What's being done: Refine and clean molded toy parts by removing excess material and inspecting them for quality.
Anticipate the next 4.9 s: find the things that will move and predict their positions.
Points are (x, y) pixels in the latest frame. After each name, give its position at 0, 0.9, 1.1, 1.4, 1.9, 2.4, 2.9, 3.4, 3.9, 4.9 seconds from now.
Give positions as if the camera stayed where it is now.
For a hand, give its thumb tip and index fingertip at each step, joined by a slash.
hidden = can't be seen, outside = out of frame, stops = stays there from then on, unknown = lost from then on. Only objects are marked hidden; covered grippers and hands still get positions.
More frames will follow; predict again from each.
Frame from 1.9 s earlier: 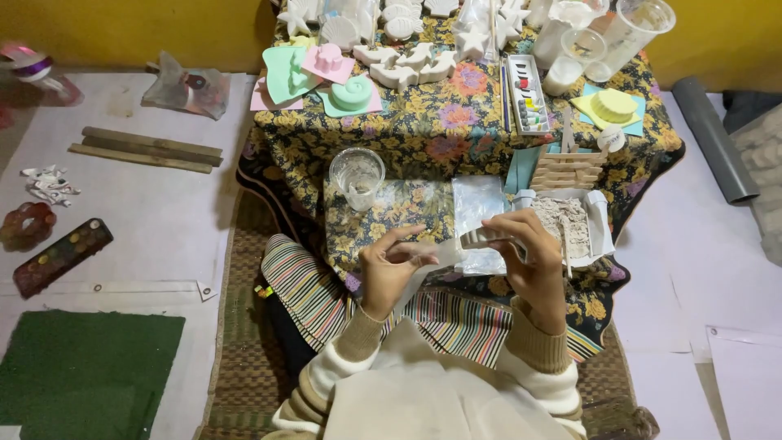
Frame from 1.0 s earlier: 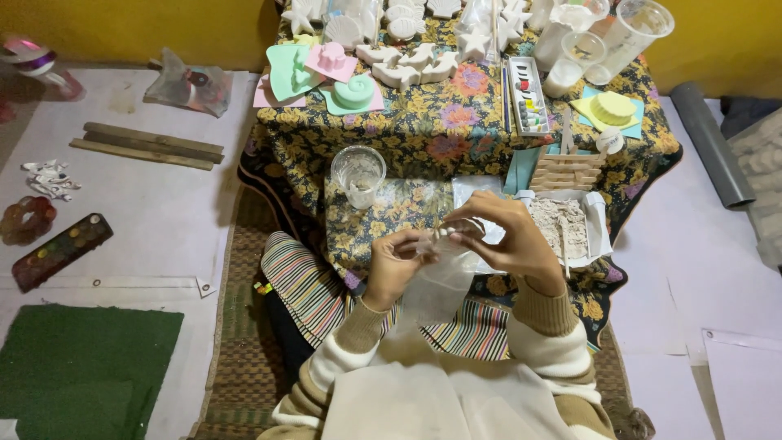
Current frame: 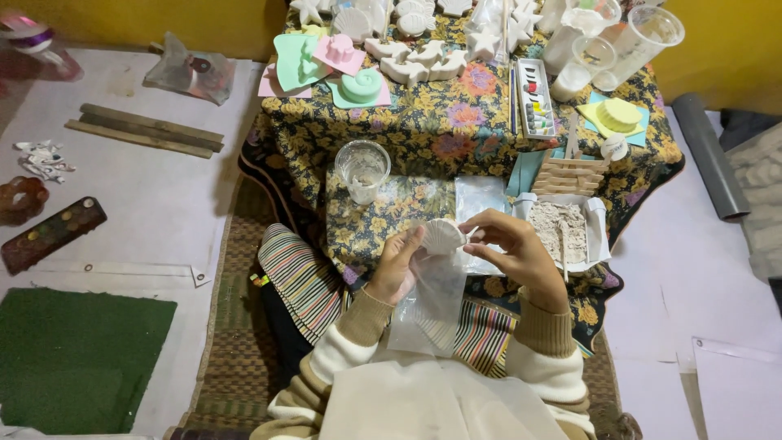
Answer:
white plaster shell: (441, 237) (447, 237) (446, 242) (449, 242) (454, 227) (461, 218) (457, 235) (465, 226) (477, 258) (448, 250)
clear plastic bag: (430, 297) (433, 290) (432, 291) (438, 287) (441, 266) (461, 260) (454, 268) (484, 210) (488, 221) (450, 232)
left hand: (420, 227)/(434, 235) (421, 225)/(436, 231) (426, 220)/(452, 224) (441, 214)/(462, 214) (451, 198)/(463, 199) (451, 195)/(459, 195) (454, 202)/(455, 204) (476, 185)/(485, 187) (462, 232)/(468, 235) (447, 268)/(431, 250)
right hand: (464, 248)/(456, 226) (473, 244)/(472, 243) (472, 241)/(473, 240) (479, 227)/(479, 227) (468, 219)/(469, 216) (483, 212)/(484, 210) (480, 213)/(482, 213) (517, 198)/(519, 199) (531, 189)/(529, 190) (450, 266)/(469, 258)

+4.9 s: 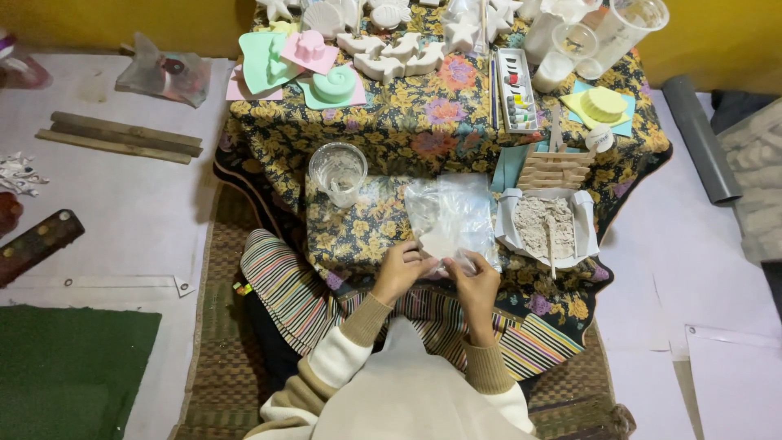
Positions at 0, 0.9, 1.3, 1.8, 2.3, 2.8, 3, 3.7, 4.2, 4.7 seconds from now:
clear plastic bag: (440, 224) (435, 228) (440, 224) (436, 228) (442, 222) (440, 219) (437, 222) (447, 211) (451, 213) (456, 218)
left hand: (437, 261)/(421, 243) (418, 234)/(417, 226) (425, 227)/(421, 220) (424, 221)/(419, 224) (423, 220)/(413, 210) (421, 218)/(416, 218) (417, 215)/(414, 220) (428, 216)/(423, 207) (432, 238)/(429, 226) (422, 246)/(430, 235)
right hand: (441, 258)/(460, 250) (433, 258)/(447, 262) (429, 251)/(443, 258) (429, 262)/(444, 263) (431, 246)/(444, 249) (429, 256)/(444, 247) (435, 250)/(445, 246) (439, 235)/(443, 236) (464, 223)/(467, 224) (485, 221)/(486, 197)

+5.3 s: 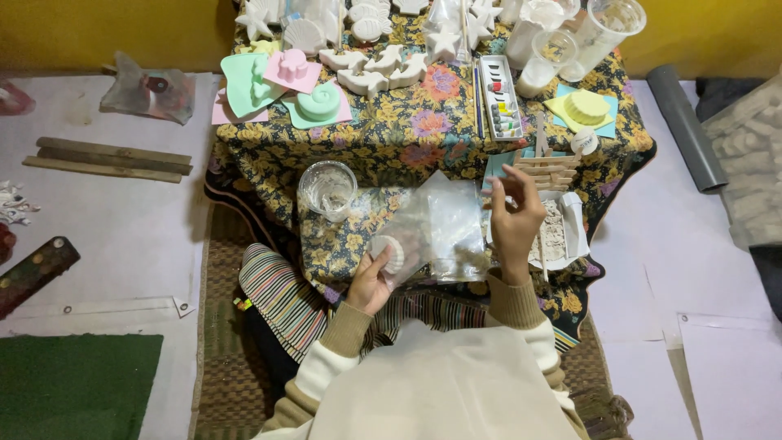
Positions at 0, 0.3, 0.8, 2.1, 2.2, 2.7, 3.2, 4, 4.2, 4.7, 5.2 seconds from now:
white plaster shell: (387, 253) (381, 251) (391, 248) (379, 260) (382, 264) (382, 265) (388, 255) (406, 249) (411, 248) stops
clear plastic bag: (413, 229) (405, 234) (420, 231) (402, 236) (407, 244) (419, 246) (422, 246) (429, 246) (434, 243) (431, 244) (430, 238)
thin wooden paintbrush: hidden hidden (477, 93) (532, 182) (536, 188) (507, 202) (474, 220) (478, 212) (484, 210) (470, 197) (469, 224)
left hand: (389, 247)/(391, 239) (386, 253)/(377, 230) (393, 252)/(380, 228) (379, 258)/(380, 232) (383, 260)/(382, 238) (382, 263)/(381, 244) (396, 253)/(387, 236) (419, 220)/(417, 219) (421, 222)/(417, 221) (423, 223)/(419, 219) (415, 211)/(415, 211)
right hand: (493, 183)/(500, 166) (471, 140)/(470, 126) (466, 127)/(470, 121) (498, 203)/(509, 188) (507, 199)/(514, 190) (505, 202)/(496, 209) (465, 216)/(466, 225) (454, 219)/(457, 222) (468, 204)/(467, 207) (444, 201)/(445, 204) (460, 219)/(467, 227)

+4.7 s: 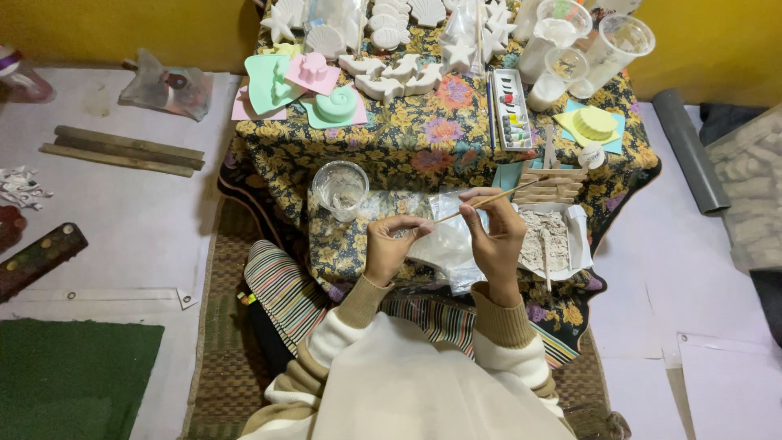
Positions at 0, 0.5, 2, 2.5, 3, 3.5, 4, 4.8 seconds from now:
clear plastic bag: (445, 246) (443, 240) (448, 223) (429, 222) (419, 228) (427, 226) (436, 233) (435, 237)
thin wooden paintbrush: (486, 200) (484, 228) (471, 236) (449, 228) (441, 233) (440, 234) (450, 235) (452, 237)
small green paint tube: (516, 136) (516, 136) (516, 136) (517, 131) (518, 127) (519, 122) (487, 189) (452, 206)
left hand: (436, 225)/(432, 222) (429, 213)/(429, 213) (433, 263)/(432, 237) (431, 257)/(418, 227) (421, 249)/(418, 227) (421, 210)/(415, 201) (445, 210)/(436, 195) (445, 204)/(441, 198)
right hand: (460, 203)/(461, 206) (475, 222)/(481, 231) (480, 203)/(485, 197) (513, 132)/(512, 126) (509, 130)/(504, 132) (529, 124)/(526, 115) (486, 181)/(494, 176) (451, 205)/(457, 202)

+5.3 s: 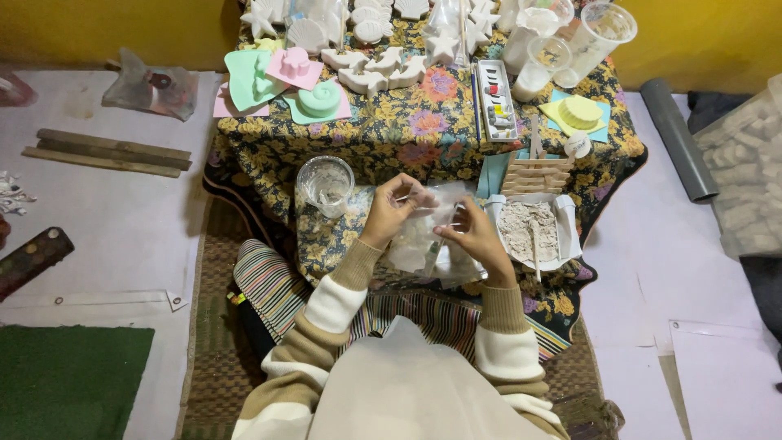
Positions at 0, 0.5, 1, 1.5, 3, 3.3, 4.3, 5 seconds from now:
white plaster shell: (408, 255) (413, 252) (409, 244) (403, 241) (404, 242) (405, 243) (424, 235) (459, 53)
clear plastic bag: (428, 232) (430, 214) (416, 204) (413, 200) (416, 208) (423, 213) (442, 191) outside
thin wooden paintbrush: (444, 237) (447, 216) (438, 214) (437, 212) (446, 216) (451, 216) (465, 210) (486, 21)
small green paint tube: (434, 248) (432, 254) (432, 232) (428, 231) (435, 255) (435, 257) (452, 234) hidden
left hand: (429, 191)/(426, 191) (436, 244)/(416, 207) (419, 247)/(411, 228) (419, 238)/(405, 218) (422, 251)/(416, 236) (425, 253)/(420, 238) (430, 204)/(436, 220) (446, 20)/(443, 47)
right hand: (433, 233)/(446, 204) (431, 229)/(429, 233) (428, 238)/(427, 234) (434, 233)/(426, 232) (435, 229)/(438, 238) (436, 226)/(435, 235) (475, 226)/(471, 216) (441, 225)/(448, 215)

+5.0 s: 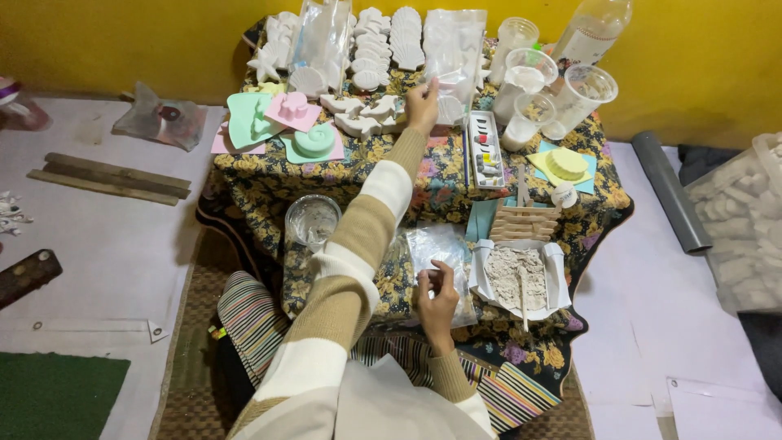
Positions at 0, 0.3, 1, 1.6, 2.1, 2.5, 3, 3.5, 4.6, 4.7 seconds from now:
plaster-stained clear plastic cup: (313, 221) (313, 221) (313, 221) (313, 221) (313, 221) (313, 221) (313, 221) (313, 221) (323, 233) (330, 226)
left hand: (435, 80)/(431, 104) (433, 78)/(439, 74) (423, 70)/(436, 62) (428, 78)/(415, 50) (416, 78)/(412, 60) (450, 85)/(441, 71) (468, 250)/(467, 241) (421, 316)/(420, 303) (360, 259)/(298, 230) (363, 254)/(313, 225)

